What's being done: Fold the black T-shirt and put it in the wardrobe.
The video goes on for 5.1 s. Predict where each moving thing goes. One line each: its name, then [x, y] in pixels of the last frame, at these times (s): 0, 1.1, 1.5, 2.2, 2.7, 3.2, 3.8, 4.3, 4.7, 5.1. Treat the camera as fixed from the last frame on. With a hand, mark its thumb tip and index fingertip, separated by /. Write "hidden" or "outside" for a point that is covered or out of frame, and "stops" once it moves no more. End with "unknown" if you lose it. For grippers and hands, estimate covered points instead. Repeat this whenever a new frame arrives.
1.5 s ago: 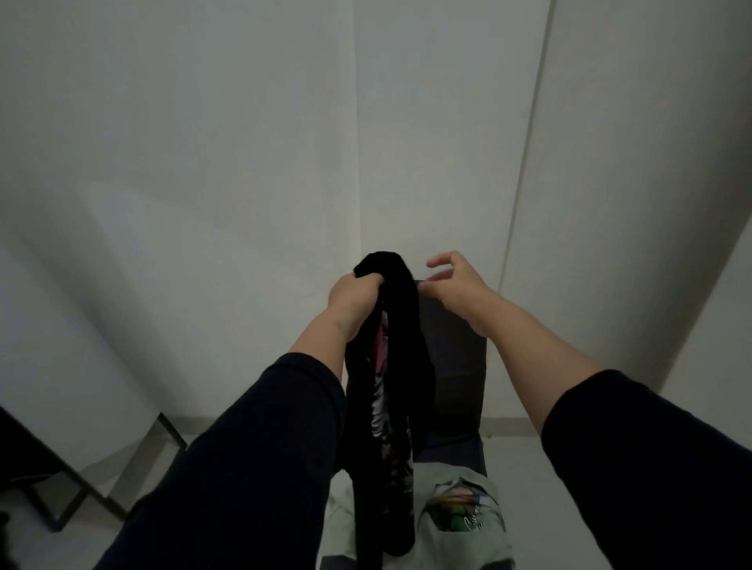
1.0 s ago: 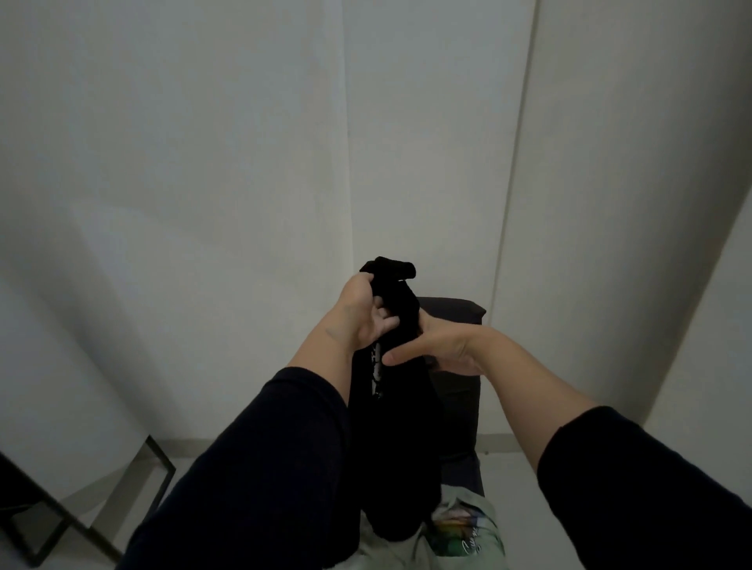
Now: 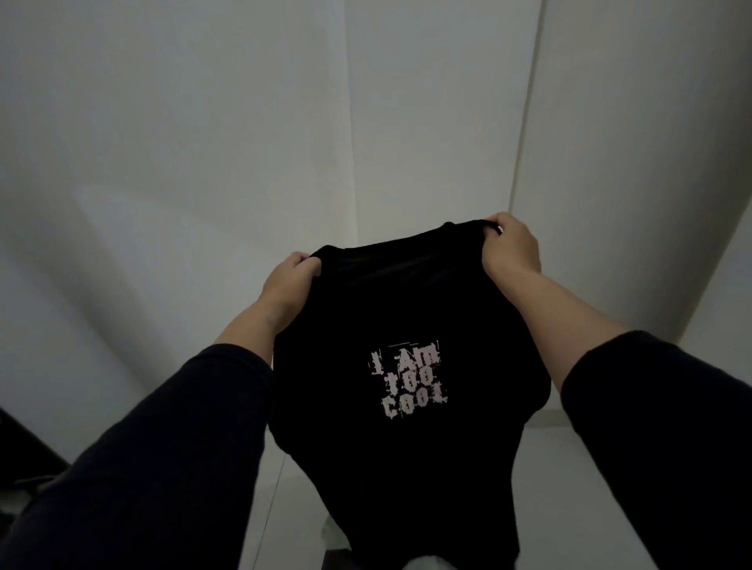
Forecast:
black printed T-shirt: [405, 388] [385, 366] [384, 368] [374, 356] [410, 382] [412, 345] [425, 456] outside outside [431, 530]
left hand: [322, 265]/[323, 269] [313, 234]/[322, 246] [286, 268]/[296, 274] [313, 198]/[338, 214] [338, 235]/[359, 246] [375, 213]/[396, 231] [391, 376]/[408, 386] outside [395, 521]/[403, 521] [390, 454]/[393, 460]
right hand: [495, 226]/[481, 225] [497, 244]/[475, 232] [475, 244]/[455, 234] [476, 235]/[461, 225] [456, 231]/[442, 243] [460, 216]/[430, 231] [478, 376]/[466, 399] outside [489, 522]/[465, 526] [462, 458]/[447, 463]

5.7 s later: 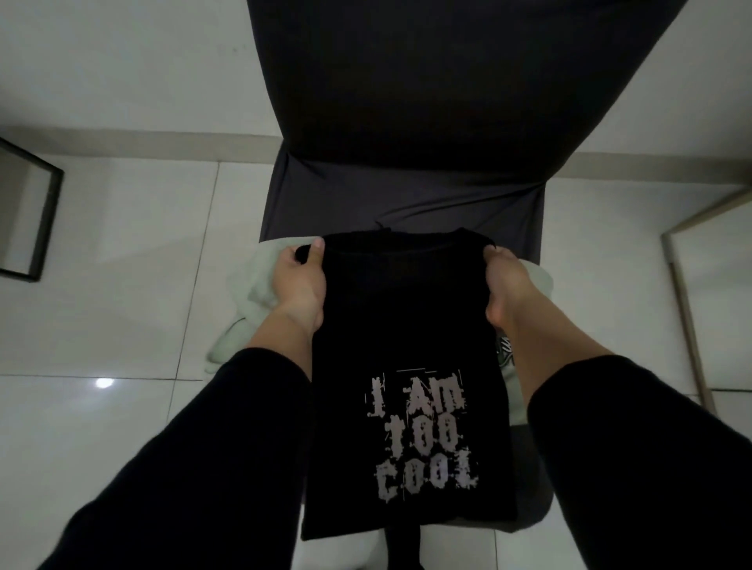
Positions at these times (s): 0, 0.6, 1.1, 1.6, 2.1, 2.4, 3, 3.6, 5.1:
black printed T-shirt: [409, 376] [409, 376] [431, 397] hidden hidden hidden hidden hidden hidden
left hand: [318, 236]/[318, 248] [333, 287]/[321, 310] [300, 262]/[312, 261] unknown
right hand: [489, 250]/[474, 247] [470, 286]/[471, 301] [552, 282]/[505, 307] unknown

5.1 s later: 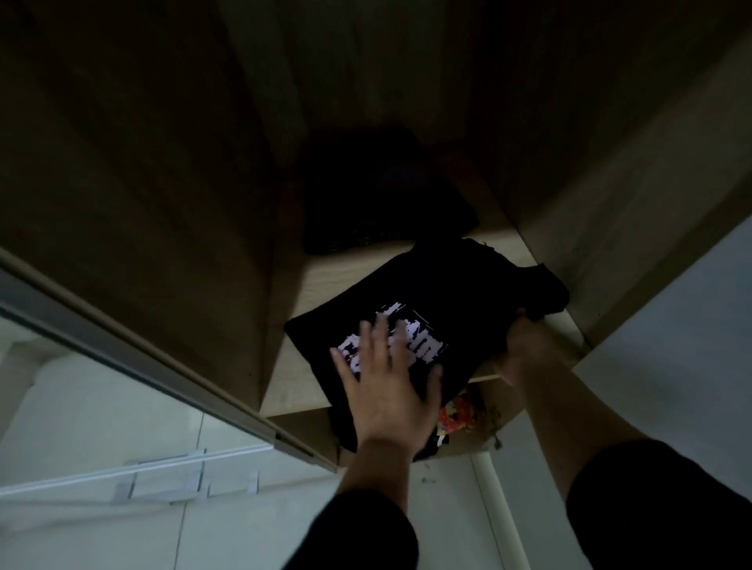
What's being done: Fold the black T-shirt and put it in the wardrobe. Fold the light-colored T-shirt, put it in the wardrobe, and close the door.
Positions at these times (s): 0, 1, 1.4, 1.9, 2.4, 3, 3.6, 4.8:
black printed T-shirt: [429, 323] [392, 307] [383, 320] [383, 320] hidden hidden hidden hidden
left hand: [436, 362]/[400, 320] [302, 397]/[336, 326] [229, 543]/[252, 422] unknown
right hand: [517, 307]/[507, 310] [478, 342]/[474, 345] [425, 425]/[416, 385] unknown

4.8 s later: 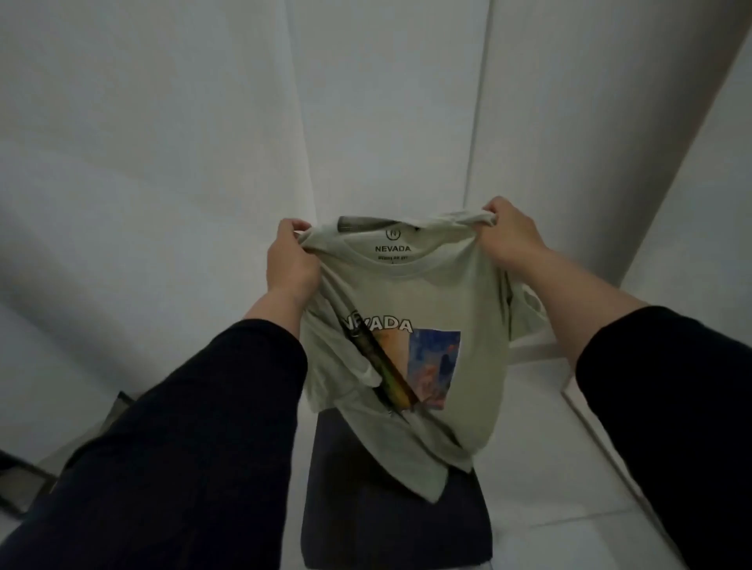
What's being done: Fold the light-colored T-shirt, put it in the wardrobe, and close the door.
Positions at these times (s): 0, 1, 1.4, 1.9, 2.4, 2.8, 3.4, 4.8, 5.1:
light green Nevada T-shirt: [405, 347] [395, 352] [399, 328] [398, 334] [394, 346] [389, 287] [414, 487] [410, 510] [413, 507]
left hand: [297, 256]/[307, 229] [298, 226]/[310, 227] [323, 189]/[328, 196] [331, 175]/[345, 182] [337, 195]/[353, 198] [341, 168]/[352, 174] [368, 432]/[382, 442] [364, 427]/[362, 428] [362, 427]/[352, 426]
right hand: [477, 220]/[478, 221] [500, 202]/[489, 206] [514, 185]/[502, 185] [493, 161]/[456, 167] [452, 176]/[422, 184] [444, 163]/[411, 165] [460, 404]/[425, 417] [444, 415]/[439, 417] [419, 417]/[420, 408]

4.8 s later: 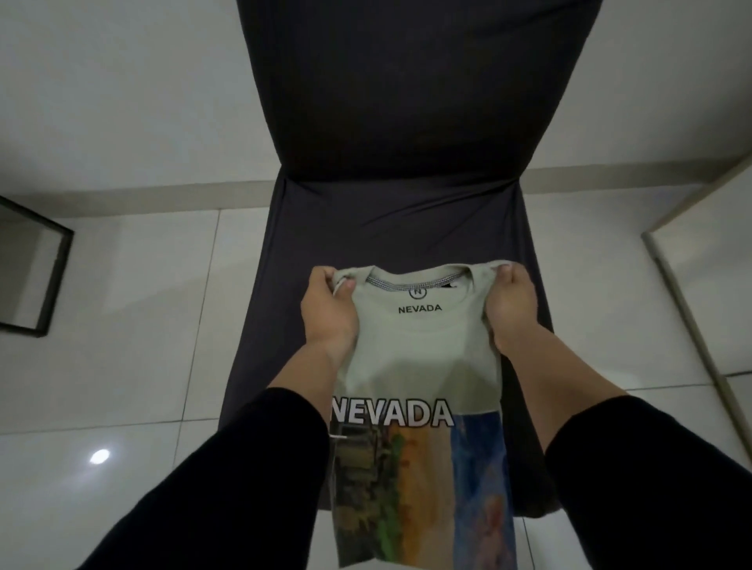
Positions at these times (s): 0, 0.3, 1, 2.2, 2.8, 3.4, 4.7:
left hand: [344, 279]/[340, 280] [339, 279]/[322, 275] [398, 372]/[393, 389] unknown
right hand: [510, 267]/[495, 269] [460, 269]/[460, 250] [374, 306]/[414, 333] unknown

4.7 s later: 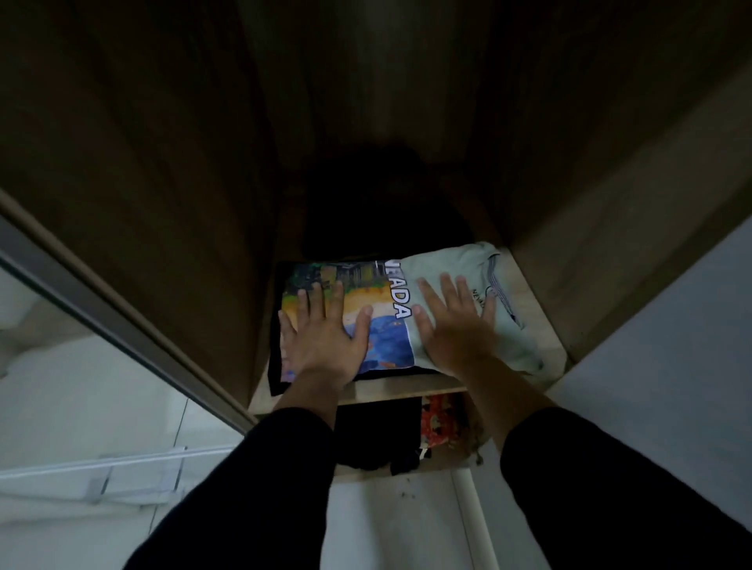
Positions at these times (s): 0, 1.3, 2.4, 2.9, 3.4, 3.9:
white wardrobe door: [670, 370] [670, 370] outside outside outside outside

